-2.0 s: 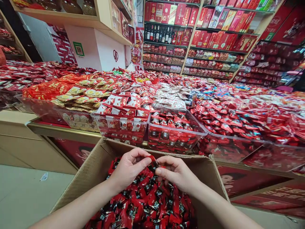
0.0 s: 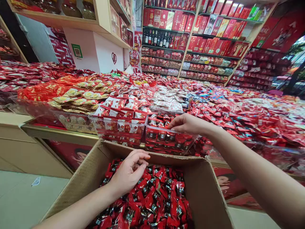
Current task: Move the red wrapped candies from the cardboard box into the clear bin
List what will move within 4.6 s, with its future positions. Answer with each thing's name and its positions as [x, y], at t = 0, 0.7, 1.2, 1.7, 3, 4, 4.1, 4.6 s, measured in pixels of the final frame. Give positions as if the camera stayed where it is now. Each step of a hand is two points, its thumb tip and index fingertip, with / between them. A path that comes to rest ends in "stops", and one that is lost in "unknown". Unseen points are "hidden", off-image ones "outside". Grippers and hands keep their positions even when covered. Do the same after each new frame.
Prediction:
red and black wrapped candy: hidden hidden hidden hidden [152, 174] [185, 126] [184, 126] [180, 129]
left hand: [146, 164]/[150, 159] [146, 166]/[151, 163] [132, 204]/[142, 185] [126, 202]/[137, 186] [151, 164]/[155, 162] [151, 170]/[153, 172] [152, 171]/[153, 173] [153, 173]/[154, 174]
right hand: [173, 131]/[168, 130] [172, 132]/[165, 129] [171, 137]/[167, 136] [160, 195]/[157, 194] [158, 170]/[156, 179] [187, 125]/[183, 126] [186, 126]/[183, 129] [182, 128]/[181, 131]

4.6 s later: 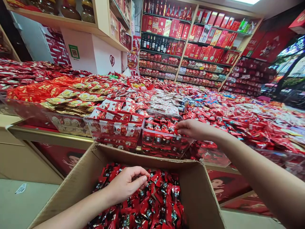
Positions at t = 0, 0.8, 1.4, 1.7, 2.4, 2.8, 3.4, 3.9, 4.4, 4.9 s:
left hand: [149, 177]/[151, 179] [147, 180]/[149, 184] [177, 130]/[182, 119] [182, 132]/[180, 132] [177, 132]/[172, 136] [178, 135]/[168, 138] [169, 138]/[168, 138] [169, 140]/[168, 139] [169, 133]/[168, 134] [170, 132]/[169, 132]
right hand: [178, 132]/[178, 135] [179, 133]/[177, 136] [182, 130]/[179, 133] [183, 130]/[181, 133] [190, 136]/[183, 138] [184, 135]/[181, 137] [183, 134]/[180, 137] [183, 134]/[180, 136] [183, 135]/[180, 137] [181, 135]/[179, 137]

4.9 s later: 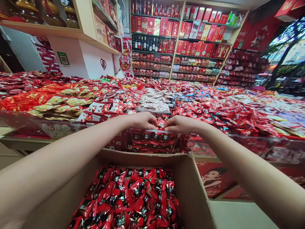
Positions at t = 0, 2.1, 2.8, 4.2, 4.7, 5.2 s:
red and black wrapped candy: hidden [147, 182] [147, 179] [163, 161] [197, 144] [199, 144]
right hand: [166, 131]/[166, 134] [156, 179]/[155, 180] [149, 190]/[146, 176] [170, 165]/[170, 155] [202, 150]/[205, 144] [201, 146]/[204, 131]

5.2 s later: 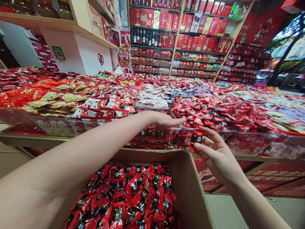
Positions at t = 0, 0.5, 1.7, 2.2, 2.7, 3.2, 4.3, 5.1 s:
red and black wrapped candy: [196, 140] [186, 117] [166, 121] [167, 121] hidden hidden hidden hidden
left hand: [189, 121]/[174, 132] [182, 126]/[177, 129] [162, 126]/[167, 128] [162, 126]/[171, 122] [153, 127]/[158, 127] [154, 124]/[157, 119] [142, 125]/[145, 128] [148, 127]/[150, 126]
right hand: [198, 142]/[201, 126] [187, 121]/[194, 114] [175, 126]/[168, 128] [178, 126]/[172, 131] [176, 127]/[170, 128] [159, 126]/[159, 127] [157, 127]/[156, 129] [157, 125]/[158, 128]

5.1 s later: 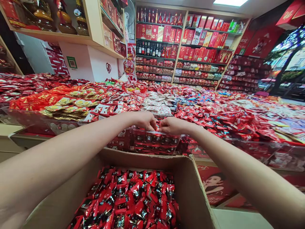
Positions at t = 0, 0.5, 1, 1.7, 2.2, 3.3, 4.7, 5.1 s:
left hand: [154, 132]/[155, 131] [156, 131]/[154, 132] [156, 132]/[154, 133] [157, 131]/[153, 133] [159, 131]/[153, 133] [155, 139]/[157, 133] [158, 139]/[161, 134] [152, 134]/[155, 131]
right hand: [162, 131]/[163, 134] [160, 130]/[167, 134] [159, 131]/[167, 135] [161, 132]/[165, 135] [160, 134]/[166, 136] [159, 140]/[160, 137] [163, 141]/[161, 136] [165, 138]/[163, 135]

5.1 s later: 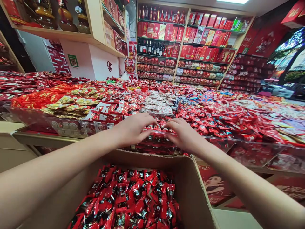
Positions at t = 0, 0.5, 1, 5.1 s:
left hand: [153, 134]/[156, 130] [114, 217]/[128, 193] [128, 201]/[135, 185] unknown
right hand: [166, 138]/[164, 134] [165, 214]/[152, 189] [153, 204]/[146, 184] [145, 117]/[145, 119]

